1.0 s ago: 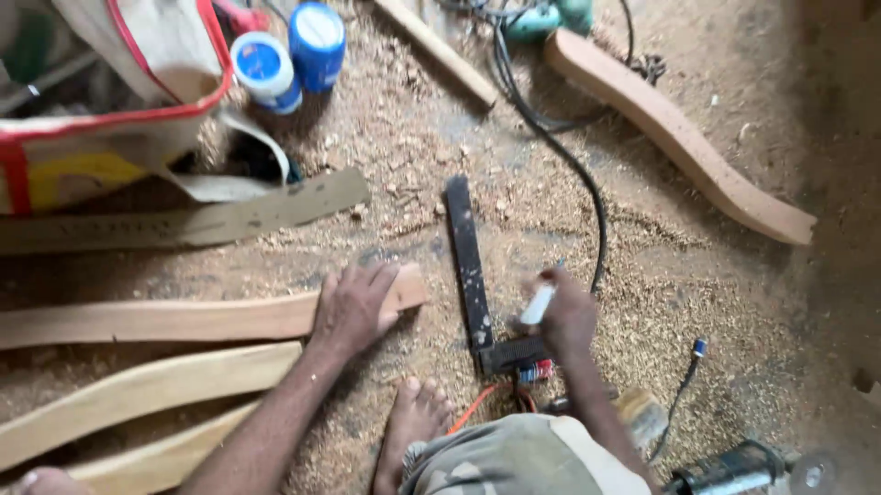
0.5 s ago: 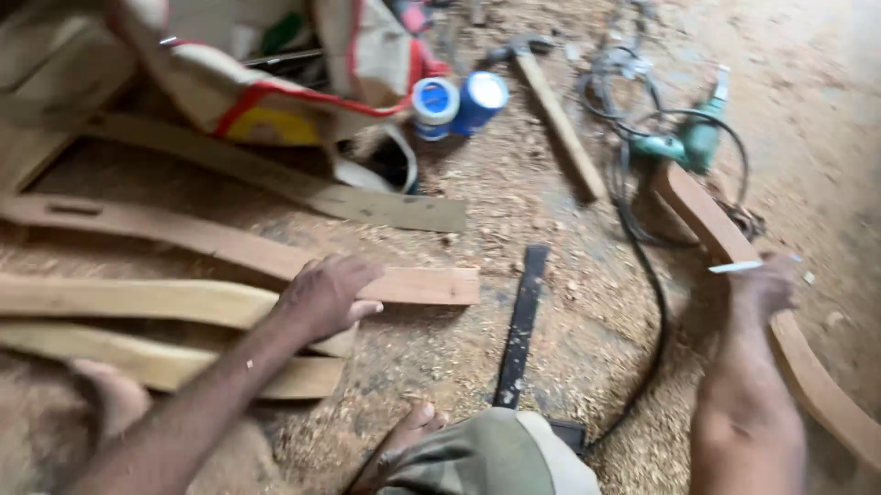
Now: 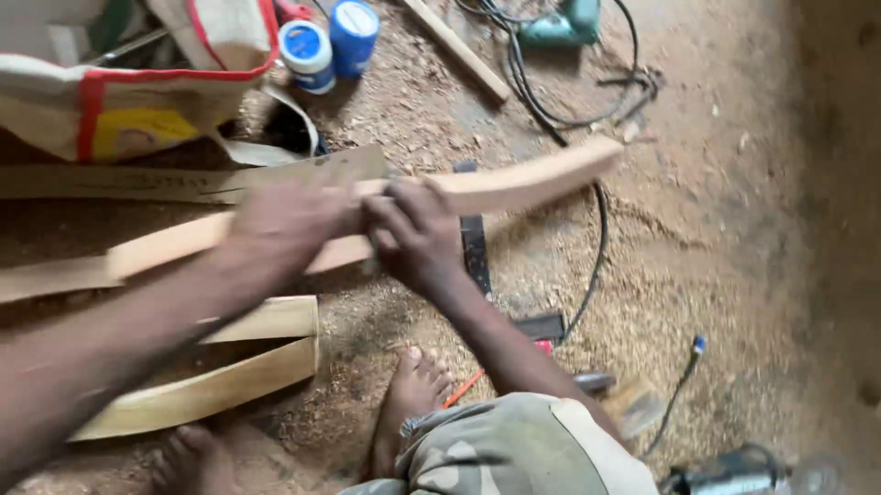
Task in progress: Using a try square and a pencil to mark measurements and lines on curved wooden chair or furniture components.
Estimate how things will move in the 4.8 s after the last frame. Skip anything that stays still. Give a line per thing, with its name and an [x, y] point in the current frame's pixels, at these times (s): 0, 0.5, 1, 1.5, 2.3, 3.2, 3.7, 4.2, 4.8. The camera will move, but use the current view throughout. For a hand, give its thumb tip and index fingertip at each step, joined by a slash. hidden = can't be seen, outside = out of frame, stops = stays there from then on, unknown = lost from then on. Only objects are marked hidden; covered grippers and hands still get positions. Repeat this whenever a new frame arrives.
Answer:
white pen with blue tip: [544, 167] [389, 215] [424, 229] [421, 199] [356, 212] [224, 220] [133, 226] [204, 336] [205, 305]
reddish curved wooden piece with notched end: [379, 203] [249, 259] [265, 267] [201, 342] [265, 296] [151, 369] [130, 383] [85, 435] [66, 472]
thin curved template with writing: [124, 183] [124, 183] [124, 183] [124, 183] [124, 183] [124, 183] [103, 226] [163, 340] [151, 366]
pale yellow curved slotted wooden piece: [255, 320] [255, 320] [255, 320] [255, 320] [30, 407] [108, 421] stops
left hand: [324, 209]/[324, 189] [46, 360]/[69, 290] [30, 408]/outside outside outside [116, 460]/[81, 415] outside outside outside
right hand: [371, 224]/[372, 197] [400, 220]/[375, 184] [425, 251]/[403, 212] [402, 223]/[385, 203] [364, 250]/[336, 207] [209, 238]/[199, 216] [126, 237]/[110, 236] [209, 353]/[170, 340] [194, 312]/[169, 313]

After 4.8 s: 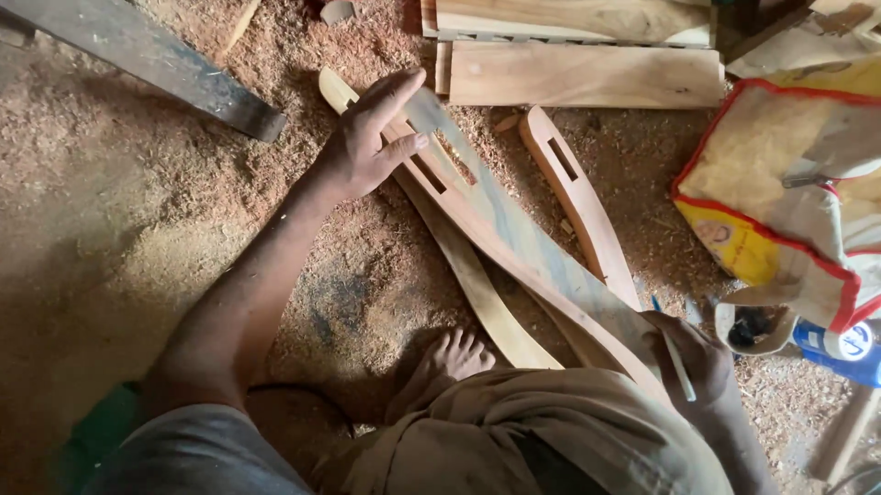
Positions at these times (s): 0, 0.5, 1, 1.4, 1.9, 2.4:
white pen with blue tip: [674, 357] [628, 328] [621, 307] [622, 306] [624, 302] [627, 300]
thin curved template with writing: [557, 268] [542, 263] [541, 248] [537, 244] stops
left hand: [423, 139]/[421, 79] [420, 172]/[437, 127] [427, 143]/[434, 132] [424, 132]/[424, 130] [423, 128]/[428, 127] [423, 129]/[428, 123]
right hand: [655, 338]/[648, 315] [600, 330]/[618, 290] [594, 310]/[614, 274] [595, 305]/[607, 277] [599, 302]/[608, 275] [601, 300]/[610, 272]

